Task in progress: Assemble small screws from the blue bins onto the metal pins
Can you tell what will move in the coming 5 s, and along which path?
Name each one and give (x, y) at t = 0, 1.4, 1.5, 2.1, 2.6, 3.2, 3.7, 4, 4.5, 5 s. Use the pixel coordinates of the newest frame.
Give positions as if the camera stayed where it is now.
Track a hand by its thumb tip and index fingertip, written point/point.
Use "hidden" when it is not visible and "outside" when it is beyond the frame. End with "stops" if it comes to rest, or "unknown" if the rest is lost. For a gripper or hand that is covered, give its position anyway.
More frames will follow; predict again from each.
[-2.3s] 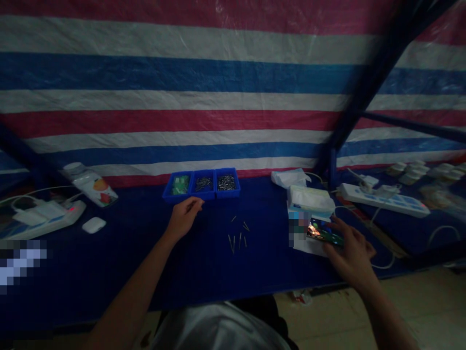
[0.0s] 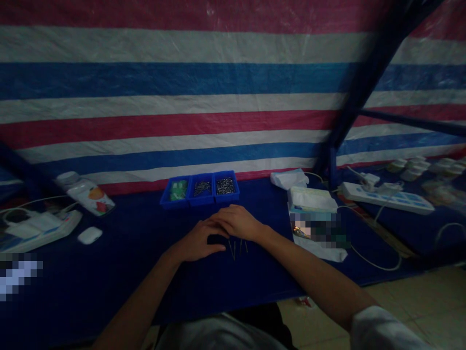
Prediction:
thin metal pin: (231, 247) (214, 214) (213, 214) (213, 210) hidden hidden hidden hidden hidden hidden
thin metal pin: (235, 249) (235, 249) (235, 249) (235, 249) (235, 249) (236, 241) (215, 215) (214, 216) (217, 209) hidden
left hand: (224, 248)/(228, 239) (211, 216)/(211, 215) (211, 215)/(210, 215) (205, 213)/(205, 214) (214, 222)/(215, 222) (230, 241)/(231, 242) (213, 219)/(215, 219) (212, 216)/(211, 216) (213, 213)/(212, 216) (215, 216)/(215, 219)
right hand: (217, 221)/(209, 221) (216, 212)/(219, 217) (216, 210)/(220, 217) (218, 203)/(221, 211) (221, 209)/(221, 210) (221, 210)/(221, 211) (219, 217)/(211, 209) (218, 219)/(208, 209) (220, 206)/(217, 204) (235, 187)/(238, 199)

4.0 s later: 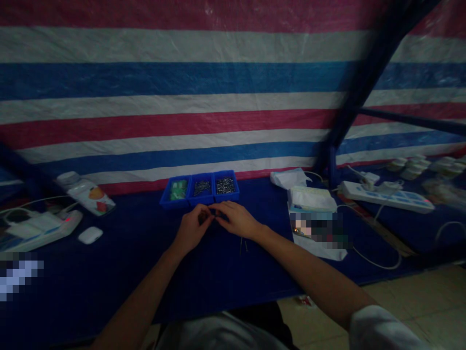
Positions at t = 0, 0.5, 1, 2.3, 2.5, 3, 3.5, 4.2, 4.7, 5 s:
left hand: (212, 216)/(211, 215) (213, 213)/(212, 215) (215, 215)/(215, 218) (218, 219)/(219, 222) stops
right hand: (218, 218)/(208, 208) (220, 206)/(217, 203) (235, 186)/(238, 198) (239, 220)/(234, 215) (238, 221)/(234, 215) (247, 230)/(241, 219) (245, 229)/(238, 221) (228, 219)/(222, 218) (219, 213)/(224, 217) (220, 215)/(224, 218)

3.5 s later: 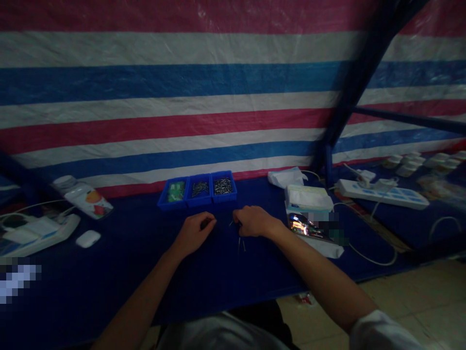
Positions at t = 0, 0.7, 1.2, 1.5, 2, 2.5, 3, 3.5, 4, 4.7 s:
thin metal pin: hidden (219, 219) hidden hidden hidden (217, 204) (229, 201) hidden hidden hidden
short metal pin: (231, 223) (231, 223) (231, 223) (231, 223) (231, 223) (231, 223) (231, 223) (231, 223) (225, 222) (217, 220)
right hand: (243, 229)/(236, 221) (225, 219)/(219, 219) (216, 213)/(222, 218) (217, 215)/(221, 219) (219, 220)/(209, 219) (220, 203)/(220, 204) (230, 193)/(235, 203) (217, 195)/(217, 199) (234, 225)/(226, 226) (220, 224)/(209, 215)

